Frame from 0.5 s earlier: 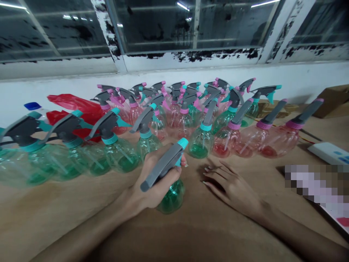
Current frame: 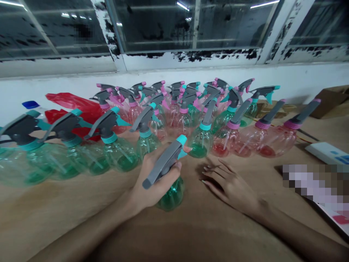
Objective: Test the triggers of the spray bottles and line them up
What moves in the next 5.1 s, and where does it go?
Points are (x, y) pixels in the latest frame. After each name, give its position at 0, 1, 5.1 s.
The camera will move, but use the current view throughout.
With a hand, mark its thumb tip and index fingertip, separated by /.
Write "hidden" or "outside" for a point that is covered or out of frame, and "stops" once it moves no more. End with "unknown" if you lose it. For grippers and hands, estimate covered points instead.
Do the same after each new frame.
left hand: (178, 163)/(188, 154) (178, 163)/(188, 153) (178, 162)/(176, 163)

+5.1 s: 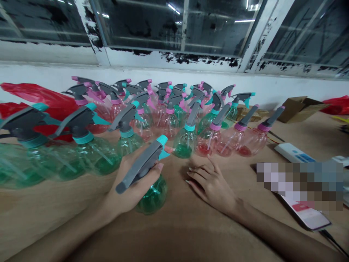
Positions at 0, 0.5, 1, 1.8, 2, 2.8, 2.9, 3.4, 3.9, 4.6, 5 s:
left hand: (160, 164)/(158, 165) (158, 167)/(162, 169) (161, 165)/(170, 154) (160, 164)/(171, 154) unknown

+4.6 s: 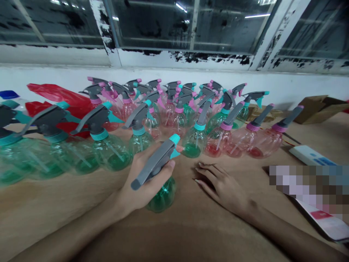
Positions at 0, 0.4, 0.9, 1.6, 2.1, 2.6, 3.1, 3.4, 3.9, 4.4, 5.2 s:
green spray bottle with grey and teal trigger: (160, 178) (160, 178) (158, 175) (159, 174) (159, 174) (158, 174) (158, 174) (158, 173) (160, 172) (169, 158) (171, 146)
left hand: (171, 162)/(181, 151) (171, 162)/(174, 162) (168, 164)/(174, 163) (169, 161)/(171, 163) (170, 159)/(171, 161) unknown
right hand: (200, 182)/(196, 170) (200, 182)/(196, 170) (200, 182)/(196, 170) (200, 182)/(195, 170) (200, 182)/(195, 170) (200, 182)/(195, 170) (201, 182)/(196, 170) (201, 182)/(196, 170) (199, 183)/(197, 164) (177, 188)/(185, 159) (164, 163)/(179, 143)

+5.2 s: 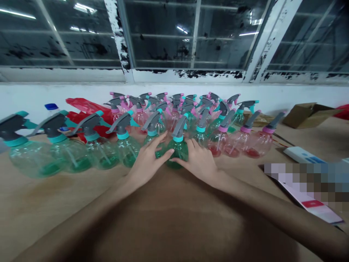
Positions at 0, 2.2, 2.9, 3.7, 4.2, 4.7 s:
green spray bottle with grey and teal trigger: (178, 144) (175, 137) stops
green spray bottle with grey and teal trigger: (200, 134) (200, 134) (200, 136) (207, 168) (191, 170) (185, 167)
left hand: (173, 150)/(169, 132) (158, 175)/(151, 161) (186, 185)/(185, 177) (220, 167)/(211, 139) (198, 162)/(203, 153) (190, 160)/(199, 156)
right hand: (172, 159)/(184, 143) (205, 146)/(208, 144) (194, 140)/(205, 135) (193, 189)/(205, 171) (181, 206)/(190, 171) (195, 206)/(191, 168)

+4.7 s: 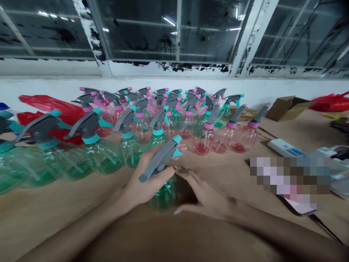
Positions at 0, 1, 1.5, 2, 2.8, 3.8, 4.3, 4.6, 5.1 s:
left hand: (171, 166)/(180, 160) (172, 165)/(174, 164) (171, 166)/(173, 167) unknown
right hand: (179, 215)/(175, 171) (190, 194)/(183, 170) unknown

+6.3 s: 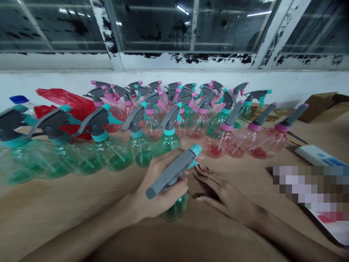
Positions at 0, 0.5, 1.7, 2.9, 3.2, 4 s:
left hand: (182, 180)/(185, 179) (182, 180)/(185, 179) (180, 181)/(189, 176) (184, 179)/(196, 176) (184, 177)/(191, 170) (187, 177)/(192, 177)

